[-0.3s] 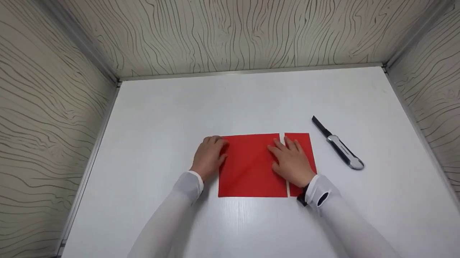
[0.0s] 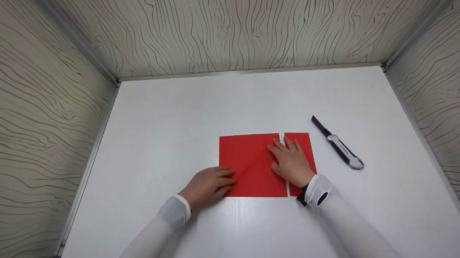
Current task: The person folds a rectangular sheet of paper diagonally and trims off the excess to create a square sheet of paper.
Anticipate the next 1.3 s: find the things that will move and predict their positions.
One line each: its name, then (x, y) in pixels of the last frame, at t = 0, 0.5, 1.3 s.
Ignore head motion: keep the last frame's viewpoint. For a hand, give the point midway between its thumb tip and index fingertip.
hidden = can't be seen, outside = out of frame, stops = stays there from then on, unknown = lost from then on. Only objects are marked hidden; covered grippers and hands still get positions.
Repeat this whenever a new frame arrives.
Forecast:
right hand: (276, 162) (268, 167) (259, 175)

